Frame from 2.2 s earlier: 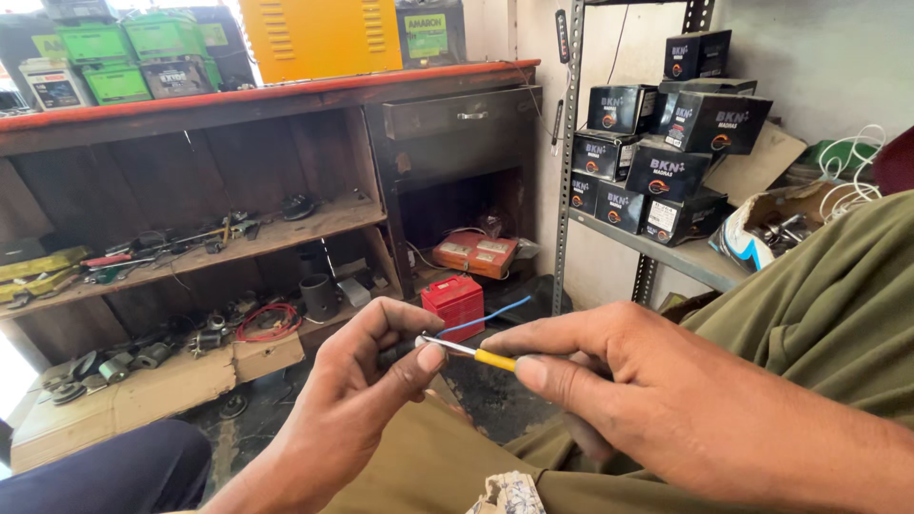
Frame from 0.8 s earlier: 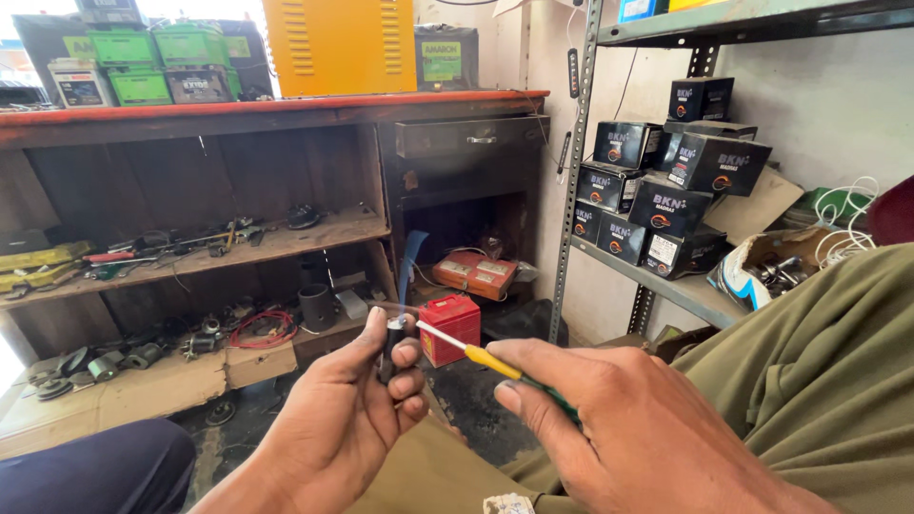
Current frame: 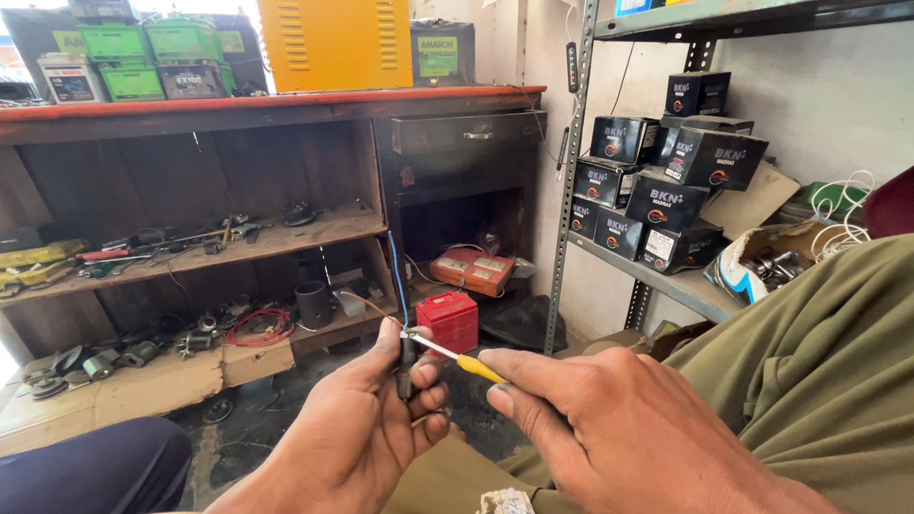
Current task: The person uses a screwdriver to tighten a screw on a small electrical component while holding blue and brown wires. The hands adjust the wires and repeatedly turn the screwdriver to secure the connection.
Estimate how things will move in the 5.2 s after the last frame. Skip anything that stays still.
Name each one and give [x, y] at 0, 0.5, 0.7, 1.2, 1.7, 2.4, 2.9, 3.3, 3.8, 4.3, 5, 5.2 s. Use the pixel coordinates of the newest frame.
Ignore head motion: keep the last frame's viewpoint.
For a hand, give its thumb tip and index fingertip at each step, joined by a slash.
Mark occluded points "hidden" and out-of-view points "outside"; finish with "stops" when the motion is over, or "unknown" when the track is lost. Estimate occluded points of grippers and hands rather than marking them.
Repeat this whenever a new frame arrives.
screwdriver with green handle and yellow sleeve: [496, 377] [508, 371] [509, 367] [503, 366] [521, 372] [510, 376] [507, 386] stops
small black electrical component with blue and brown wires: [406, 354] [432, 349] [439, 346] [430, 338] [429, 348] [424, 333] [422, 345] [423, 350] stops
left hand: [387, 315]/[420, 353] [420, 318]/[457, 338] [428, 321]/[457, 346] [419, 309]/[439, 347] [419, 324]/[459, 342] [436, 337]/[459, 339] [439, 346]/[456, 356] [441, 353]/[458, 348] [418, 334]/[454, 348] [426, 332]/[442, 351] [421, 335]/[432, 350] [425, 335]/[435, 346]
right hand: [505, 404]/[494, 364] [526, 378]/[530, 402] [515, 378]/[535, 414] [509, 389]/[502, 354] [521, 391]/[518, 371] [528, 407]/[510, 376] [525, 429]/[495, 365] [518, 425]/[496, 376] [522, 419]/[495, 381] [519, 402]/[500, 381] [514, 409]/[503, 372] [527, 415]/[497, 370]

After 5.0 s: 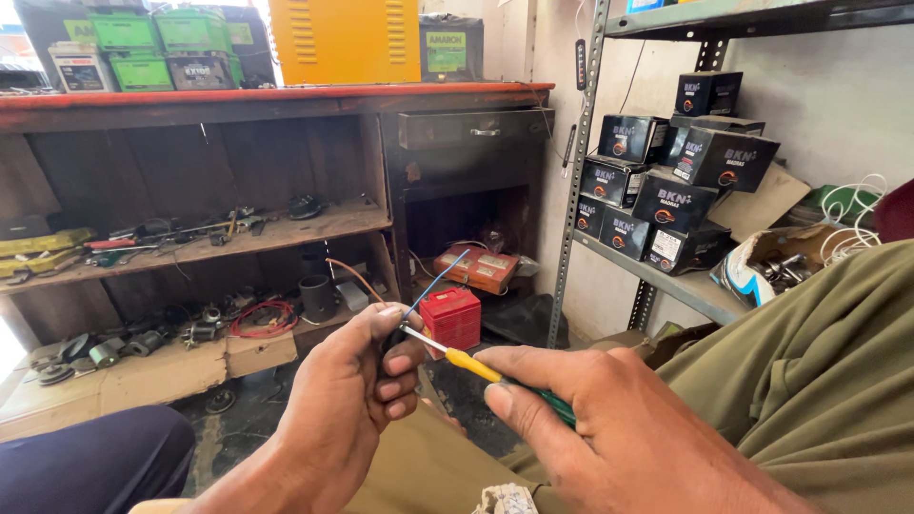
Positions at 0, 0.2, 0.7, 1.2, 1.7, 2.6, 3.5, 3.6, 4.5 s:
screwdriver with green handle and yellow sleeve: [493, 376] [490, 377] [477, 368] [476, 366] [480, 371] [478, 382] [486, 389] stops
small black electrical component with blue and brown wires: [393, 337] [394, 335] [399, 335] [400, 334] [400, 337] [386, 343] [396, 352] [394, 357] [401, 352]
left hand: [390, 313]/[403, 330] [395, 313]/[407, 326] [401, 309]/[413, 322] [403, 308]/[413, 324] [401, 311]/[413, 326] [374, 312]/[403, 334] [383, 322]/[415, 348] stops
right hand: [490, 400]/[482, 357] [507, 408]/[478, 356] [525, 432]/[496, 355] [530, 429]/[499, 350] [518, 432]/[494, 354] [517, 394]/[471, 382] [505, 407]/[479, 392] [504, 410]/[472, 401] [501, 422]/[474, 369]

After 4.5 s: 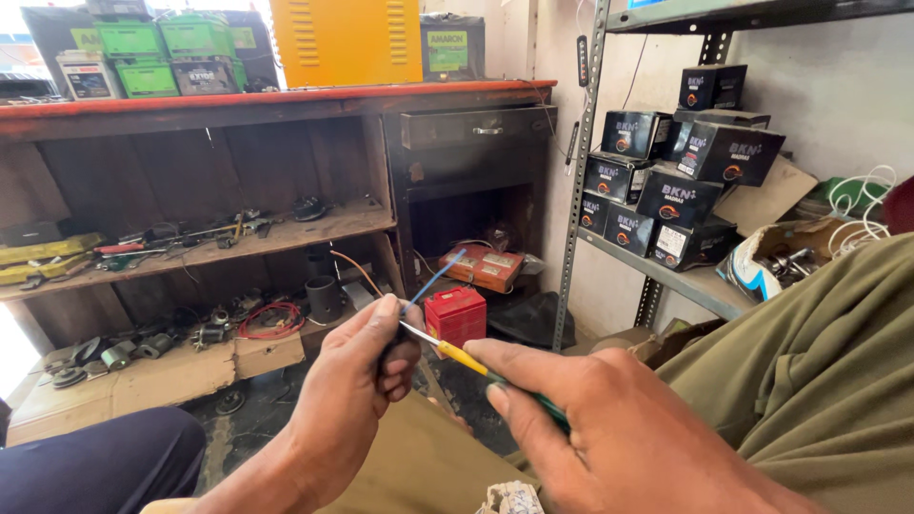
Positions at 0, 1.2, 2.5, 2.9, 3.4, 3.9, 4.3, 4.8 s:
screwdriver with green handle and yellow sleeve: [480, 368] [489, 346] [472, 340] [474, 343] [476, 355] [498, 363] [503, 356] [494, 376]
small black electrical component with blue and brown wires: [394, 334] [368, 317] [407, 326] [413, 329] [417, 340] [417, 329] [407, 322] [394, 337]
left hand: [387, 298]/[410, 333] [370, 310]/[398, 293] [437, 337]/[426, 314] [443, 344]/[434, 322] [446, 353]/[439, 330] [427, 336]/[435, 318] [422, 325]/[436, 309] [425, 331]/[425, 331]
right hand: [497, 401]/[469, 349] [509, 381]/[498, 338] [541, 405]/[484, 336] [565, 416]/[488, 342] [538, 418]/[489, 354] [521, 408]/[501, 346] [506, 375]/[479, 350] [501, 404]/[468, 346]

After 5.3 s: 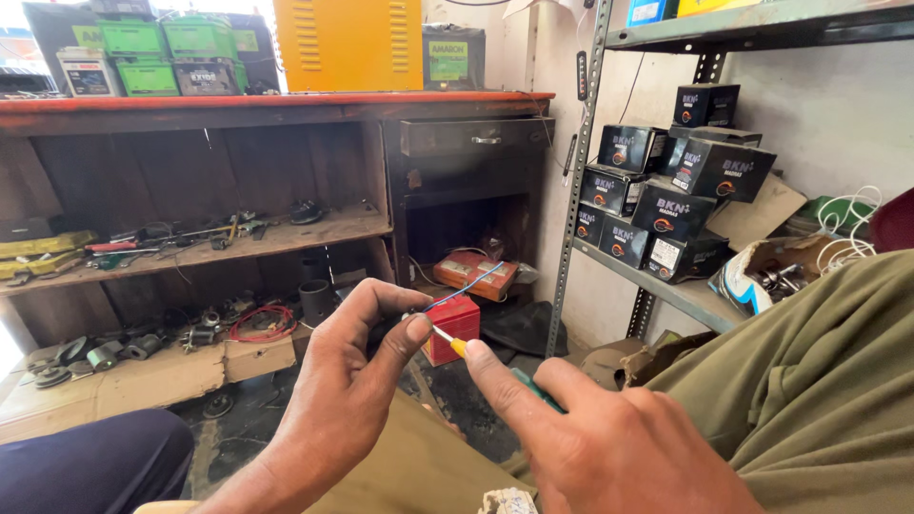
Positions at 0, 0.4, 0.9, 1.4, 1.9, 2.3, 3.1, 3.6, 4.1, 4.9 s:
screwdriver with green handle and yellow sleeve: [466, 351] [491, 354] [498, 330] [519, 309] [521, 313] [506, 321] [507, 328] [516, 312] [554, 252] [496, 350]
small black electrical component with blue and brown wires: [388, 327] [391, 313] [396, 295] [403, 274] [399, 274] [397, 283] [404, 289] [405, 268] [375, 301] [383, 310]
left hand: [427, 319]/[429, 311] [424, 314]/[425, 302] [419, 305]/[405, 270] [417, 278]/[412, 263] [414, 275]/[409, 264] [417, 288]/[407, 266] [428, 297]/[414, 270] [404, 276]/[429, 261] [361, 262]/[403, 290] [373, 270]/[413, 313]
right hand: [548, 443]/[490, 353] [504, 394]/[477, 325] [535, 367]/[500, 334] [549, 335]/[516, 316] [552, 338]/[520, 321] [536, 347]/[509, 324] [535, 351]/[509, 333] [547, 337]/[522, 311] [590, 281]/[547, 238] [523, 373]/[482, 333]

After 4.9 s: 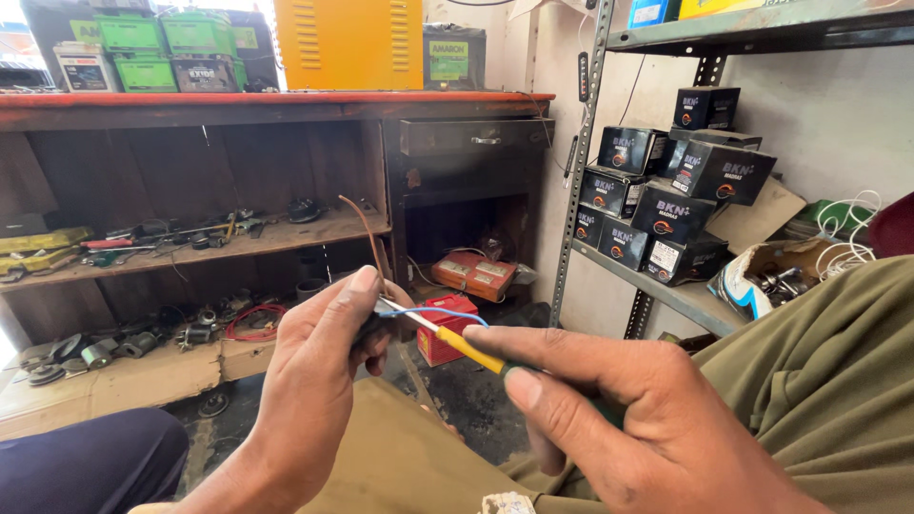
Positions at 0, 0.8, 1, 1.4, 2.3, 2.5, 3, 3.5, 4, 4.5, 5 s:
screwdriver with green handle and yellow sleeve: [494, 366] [469, 363] [482, 373] [499, 385] [510, 360] [516, 358] [516, 371] [514, 373] [522, 367] [511, 333] [512, 351]
small black electrical component with blue and brown wires: [374, 320] [395, 344] [389, 344] [392, 355] [389, 356] [375, 333] [376, 340] [386, 338] [402, 337] [393, 324] [400, 328]
left hand: [364, 277]/[407, 323] [383, 302]/[419, 355] [381, 304]/[421, 359] [385, 314]/[417, 361] [362, 280]/[421, 367] [325, 257]/[409, 339] [362, 280]/[399, 331] [379, 290]/[410, 342] [393, 286]/[422, 344] [381, 279]/[417, 328] [391, 280]/[414, 340]
right hand: [523, 391]/[480, 346] [539, 443]/[486, 359] [528, 431]/[485, 360] [515, 418]/[481, 363] [526, 401]/[499, 333] [534, 396]/[504, 329] [531, 414]/[505, 344] [531, 413]/[504, 345] [537, 397]/[508, 345] [589, 334]/[537, 336] [582, 359]/[565, 408]

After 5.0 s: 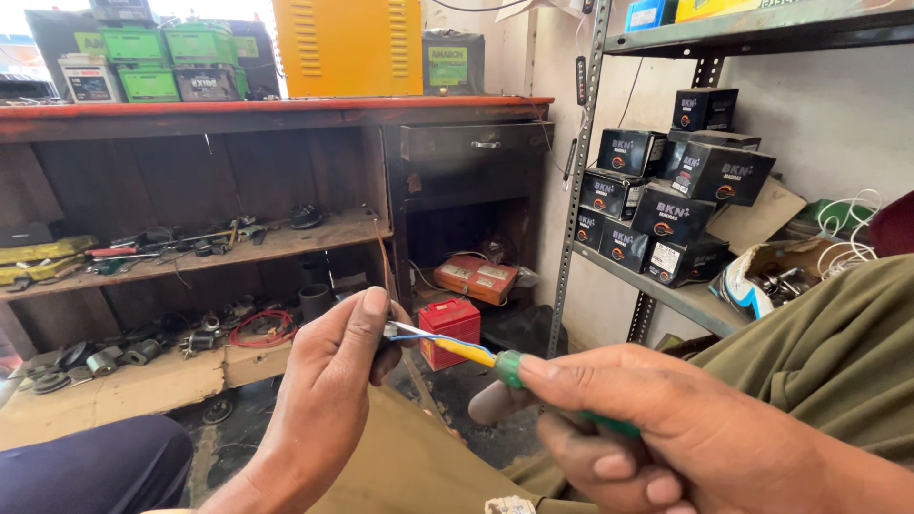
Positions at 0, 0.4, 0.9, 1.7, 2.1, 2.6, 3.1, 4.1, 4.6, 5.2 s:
screwdriver with green handle and yellow sleeve: [488, 360] [484, 364] [480, 363] [475, 371] [474, 377] [476, 372] [473, 373] [475, 363] stops
left hand: [376, 292]/[399, 348] [378, 289]/[398, 342] [370, 281]/[398, 332] [362, 302]/[392, 331] [367, 307]/[391, 341] [358, 316]/[397, 334] [363, 319]/[396, 334] [365, 304]/[402, 320] [370, 306]/[406, 323] [362, 305]/[401, 315]
right hand: [554, 368]/[538, 414] [524, 405]/[513, 424] [513, 423]/[504, 368] [508, 417]/[509, 381] [526, 414]/[527, 386] [526, 401]/[517, 387] [522, 408]/[515, 386] [502, 390]/[491, 389] [506, 393]/[497, 389] [507, 386]/[486, 391]

